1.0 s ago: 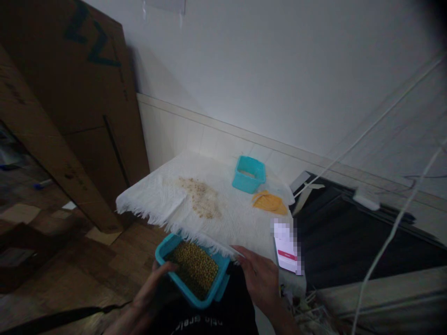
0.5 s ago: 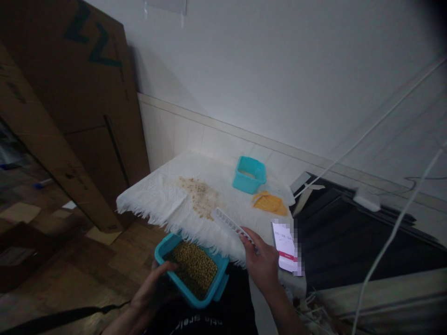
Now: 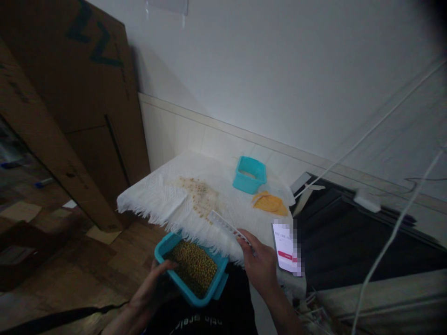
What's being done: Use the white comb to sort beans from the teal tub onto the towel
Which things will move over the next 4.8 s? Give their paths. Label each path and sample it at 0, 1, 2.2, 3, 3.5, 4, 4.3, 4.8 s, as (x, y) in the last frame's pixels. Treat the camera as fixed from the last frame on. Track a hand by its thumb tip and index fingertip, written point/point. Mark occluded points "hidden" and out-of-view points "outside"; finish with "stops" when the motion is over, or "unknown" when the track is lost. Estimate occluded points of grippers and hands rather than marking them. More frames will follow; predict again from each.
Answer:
white plastic comb: (229, 231) (225, 233) (223, 231) (223, 234) (221, 237) (224, 233) (223, 234) (222, 237)
right hand: (243, 237)/(233, 232) (238, 236)/(228, 232) (236, 235)/(226, 231) (234, 237)/(225, 234) (232, 241)/(223, 237) (236, 238)/(227, 234) (235, 239)/(226, 235) (233, 240)/(224, 237)

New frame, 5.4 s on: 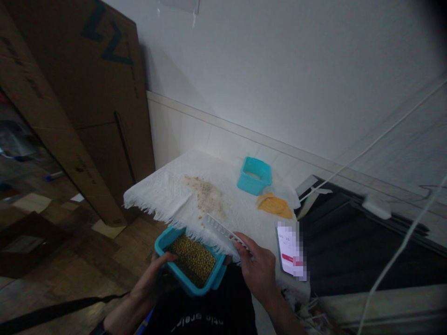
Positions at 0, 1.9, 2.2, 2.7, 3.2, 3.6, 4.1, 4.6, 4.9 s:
white plastic comb: (227, 234) (231, 218) (223, 217) (220, 214) (217, 215) (217, 215) (220, 222) (216, 228) (216, 229)
right hand: (238, 241)/(229, 237) (242, 216)/(241, 213) (232, 219)/(228, 214) (230, 216)/(227, 212) (226, 216)/(222, 212) (225, 217)/(221, 213) (230, 226)/(224, 222) (227, 231)/(221, 227) (226, 232)/(219, 228)

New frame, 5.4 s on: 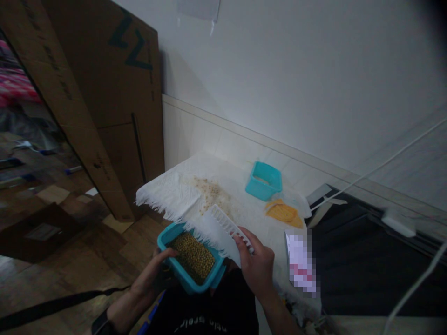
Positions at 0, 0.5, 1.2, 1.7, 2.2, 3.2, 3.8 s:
teal tub of beans: (192, 257) (189, 256) (186, 254) (184, 252) (184, 251) hidden (184, 251)
white plastic comb: (226, 233) (230, 228) (222, 211) (218, 210) (213, 210) (212, 213) (211, 221)
right hand: (237, 235)/(231, 230) (240, 224)/(238, 220) (231, 212)/(228, 207) (227, 212)/(222, 208) (222, 212)/(216, 207) (220, 214)/(215, 210) (222, 222)/(215, 218)

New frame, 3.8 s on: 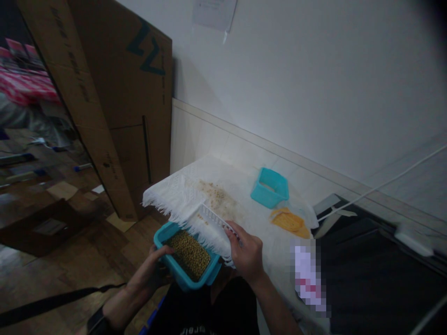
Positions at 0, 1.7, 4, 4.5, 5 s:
white plastic comb: (218, 226) (219, 227) (226, 218) (234, 210) (229, 217)
right hand: (229, 228)/(221, 223) (230, 229)/(222, 224) (233, 213)/(234, 209) (244, 203)/(243, 200) (237, 212)/(237, 207)

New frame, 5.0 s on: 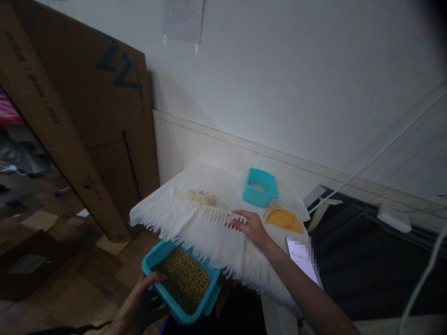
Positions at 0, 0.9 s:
white plastic comb: (221, 225) (235, 212)
right hand: (229, 219)/(229, 213) (242, 204)/(242, 201)

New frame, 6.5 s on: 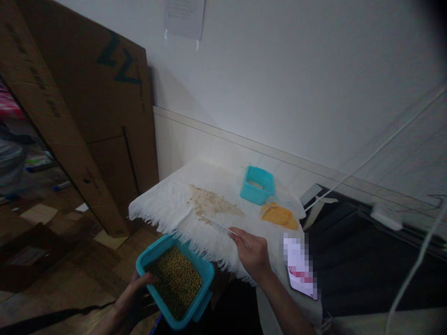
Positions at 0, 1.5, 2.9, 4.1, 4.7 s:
teal tub of beans: (175, 281) (176, 278) (177, 278) (179, 272) (178, 271)
white plastic comb: (223, 230) (223, 231) (222, 234) (226, 245) (219, 248)
right hand: (232, 233)/(224, 230) (232, 232)/(225, 231) (228, 233)/(222, 233) (236, 245)/(229, 245) (229, 245)/(221, 246)

